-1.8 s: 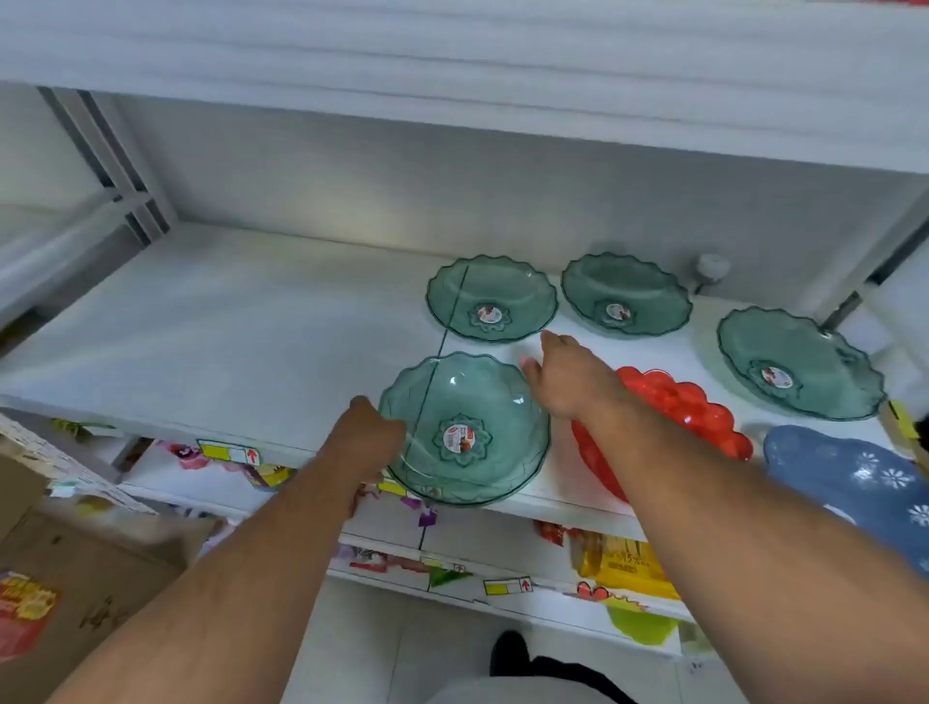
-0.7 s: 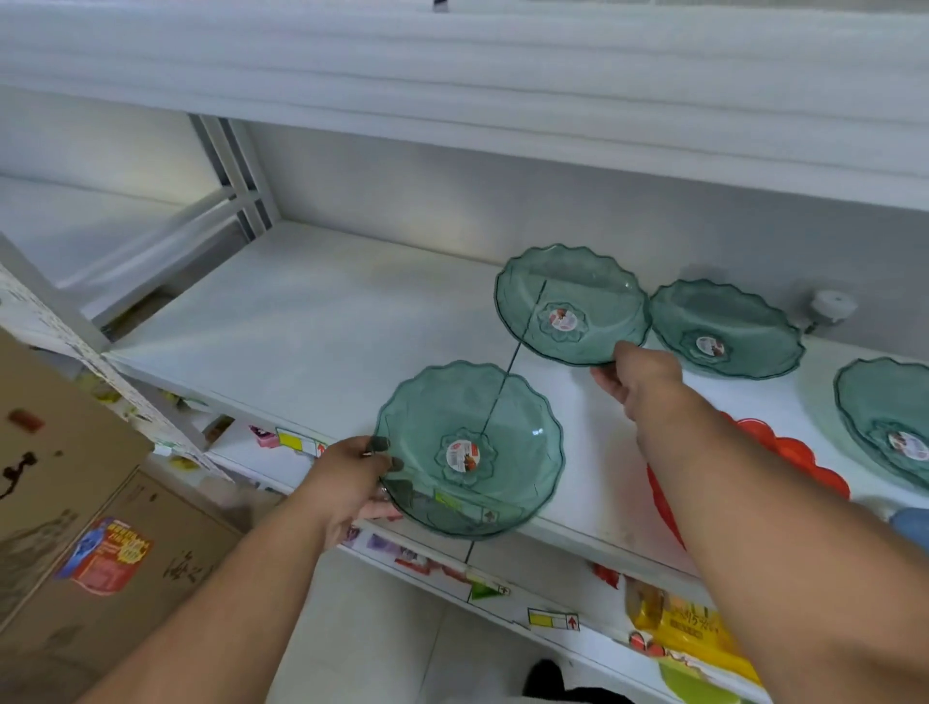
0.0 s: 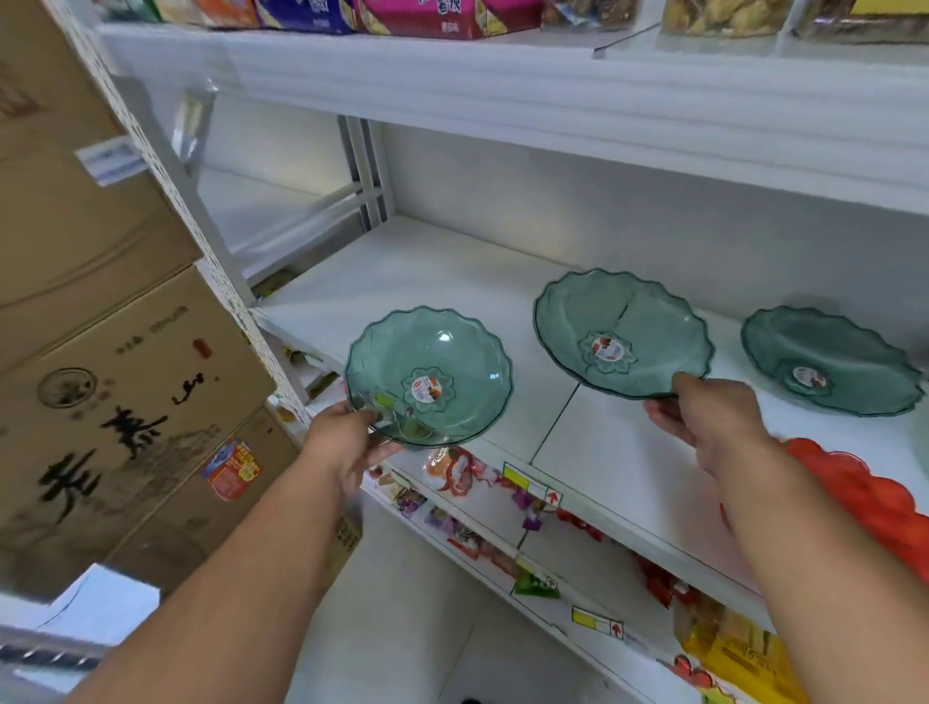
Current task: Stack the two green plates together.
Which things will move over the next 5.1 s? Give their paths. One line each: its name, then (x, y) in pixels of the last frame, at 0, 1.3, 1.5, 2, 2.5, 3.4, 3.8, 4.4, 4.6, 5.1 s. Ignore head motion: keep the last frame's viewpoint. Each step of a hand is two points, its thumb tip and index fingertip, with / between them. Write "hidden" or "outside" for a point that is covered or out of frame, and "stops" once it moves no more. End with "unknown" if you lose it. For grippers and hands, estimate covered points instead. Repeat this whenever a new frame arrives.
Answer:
green translucent scalloped plate: (430, 376) (356, 273) (362, 266) (377, 244) (381, 242) stops
green translucent scalloped plate: (623, 334) (486, 279) (484, 274) (471, 263) (461, 263) (392, 226) (382, 231) stops
left hand: (375, 419)/(379, 408) (320, 305)/(324, 299) (329, 297)/(331, 289) (346, 271)/(348, 263) (356, 264)/(357, 255) (338, 262)/(341, 263) (339, 257)/(344, 258) (341, 250)/(347, 250) (339, 250)/(341, 247) (401, 269)/(396, 250)
right hand: (673, 389)/(663, 388) (521, 324)/(516, 327) (520, 315)/(515, 317) (500, 300)/(494, 301) (486, 296)/(480, 298) (414, 246)/(409, 248) (402, 246)/(399, 247) (402, 246)/(398, 253) (402, 248)/(405, 260) (422, 265)/(451, 259)

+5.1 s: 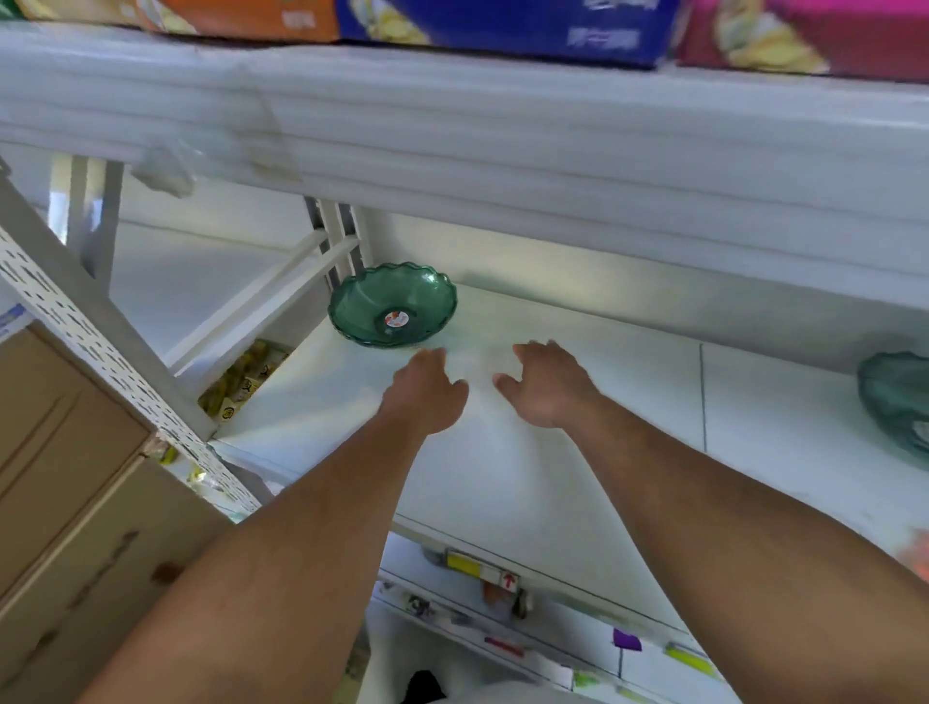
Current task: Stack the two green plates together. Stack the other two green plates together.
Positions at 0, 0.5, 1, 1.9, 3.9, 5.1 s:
green translucent scalloped plate: (900, 401) (900, 401) (900, 401) (900, 401) (916, 402) (783, 532)
left hand: (462, 377)/(437, 345) (594, 442)/(574, 393) (741, 524)/(711, 469) outside outside (817, 672)/(807, 638)
right hand: (496, 372)/(520, 350) (641, 459)/(671, 414) (809, 568)/(848, 543) outside outside outside

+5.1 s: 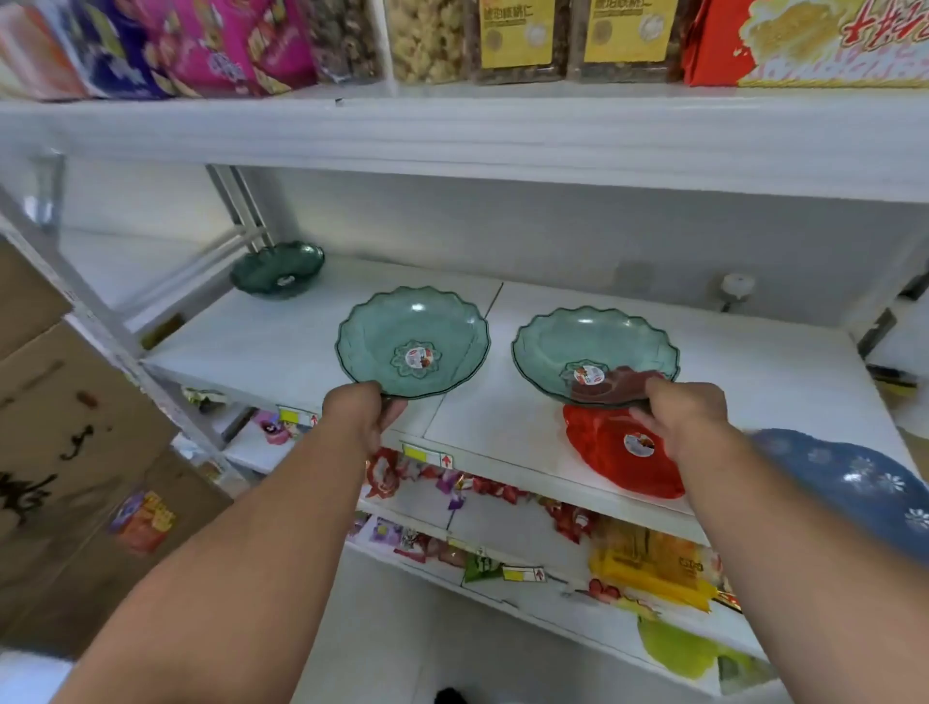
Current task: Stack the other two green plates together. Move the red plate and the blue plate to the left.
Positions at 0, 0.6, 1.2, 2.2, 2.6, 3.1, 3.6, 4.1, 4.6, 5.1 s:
green translucent scalloped plate: (412, 341) (322, 325) (332, 302) (361, 284) (370, 286) stops
green translucent scalloped plate: (595, 356) (487, 341) (461, 317) (453, 302) (453, 297) (434, 282) (381, 275) stops
left hand: (388, 390)/(393, 379) (291, 364)/(296, 356) (298, 336)/(303, 330) (321, 305)/(327, 299) (330, 304)/(336, 299) (328, 301)/(334, 304) (312, 298)/(320, 295) (309, 300)/(319, 292) (307, 280)/(308, 270) (365, 297)/(371, 281)
right hand: (641, 383)/(648, 389) (519, 371)/(520, 373) (485, 341)/(484, 340) (465, 325)/(458, 324) (457, 320)/(451, 319) (431, 303)/(431, 302) (383, 282)/(382, 278) (387, 292)/(386, 289) (381, 277)/(378, 285) (382, 308)/(417, 298)

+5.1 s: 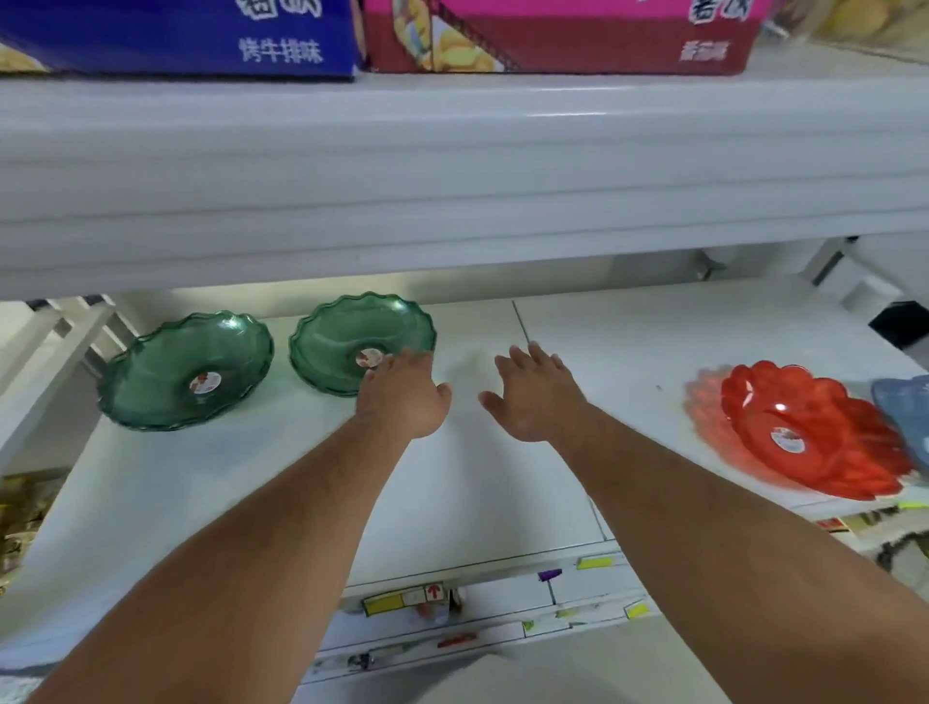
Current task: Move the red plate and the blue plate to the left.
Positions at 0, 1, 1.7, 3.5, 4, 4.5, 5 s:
red flower-shaped plate: (810, 430) (810, 430) (810, 430) (788, 426) (744, 456) (586, 574) (378, 663)
blue plate with white flowers: (907, 418) (907, 418) (907, 418) (882, 423) (797, 410) (656, 432) (536, 457)
left hand: (446, 382)/(423, 353) (808, 415)/(774, 377) (910, 430)/(862, 385) (839, 488)/(827, 485) (798, 542)/(809, 540) outside/(640, 697) outside
right hand: (482, 391)/(503, 358) (844, 426)/(855, 395) outside outside outside (875, 516)/(892, 530) (704, 539)/(723, 560)

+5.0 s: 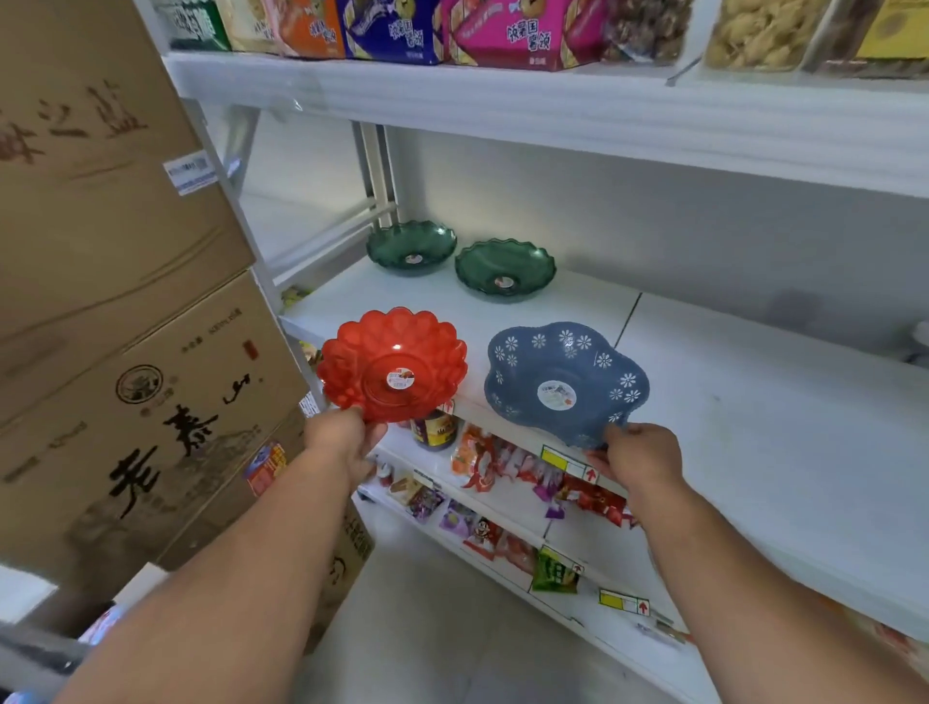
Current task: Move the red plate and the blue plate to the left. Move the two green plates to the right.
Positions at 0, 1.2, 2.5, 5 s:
red flower-shaped plate: (392, 366) (357, 318) (358, 314) (366, 330)
blue plate with white flowers: (565, 383) (474, 344) (460, 344) (463, 345)
left hand: (366, 412)/(367, 409) (329, 334)/(331, 326) (320, 321)/(328, 326) (381, 263)/(382, 260)
right hand: (599, 426)/(598, 438) (485, 367)/(477, 378) (461, 374)/(455, 370) (511, 293)/(508, 288)

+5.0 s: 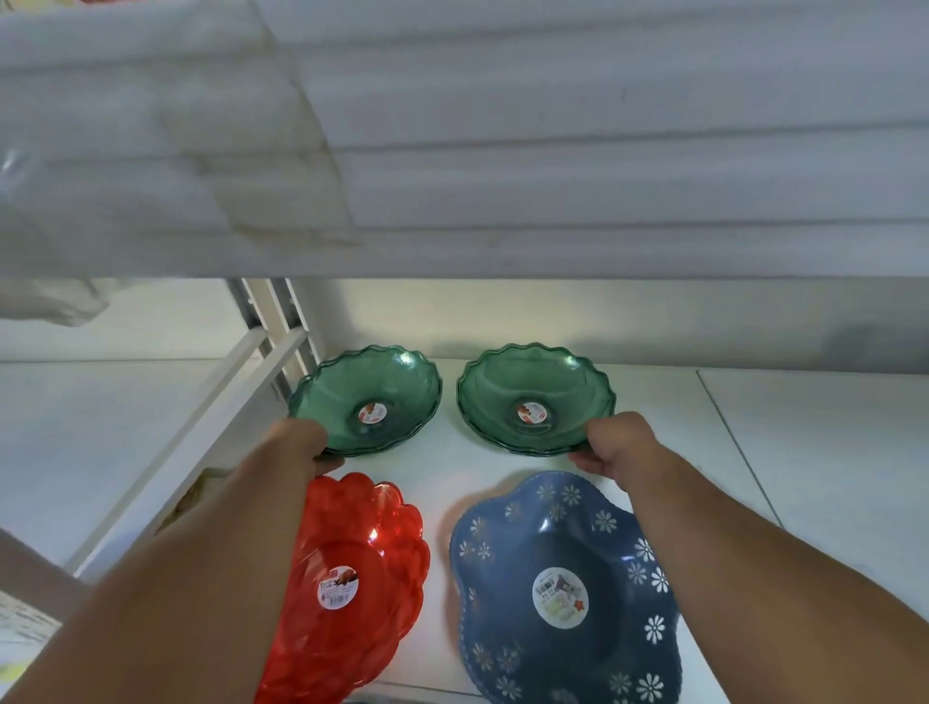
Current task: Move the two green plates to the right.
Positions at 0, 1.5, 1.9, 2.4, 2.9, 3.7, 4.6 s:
green translucent scalloped plate: (366, 402) (687, 409) (847, 432) outside outside outside outside
green translucent scalloped plate: (366, 398) (688, 403) (847, 425) outside outside outside outside
green translucent scalloped plate: (536, 402) outside outside outside outside outside outside
green translucent scalloped plate: (536, 396) outside outside outside outside outside outside
left hand: (327, 445)/(327, 440) (641, 451)/(636, 448) (828, 491)/(823, 482) outside outside outside outside
right hand: (585, 443)/(578, 435) outside outside outside outside outside outside

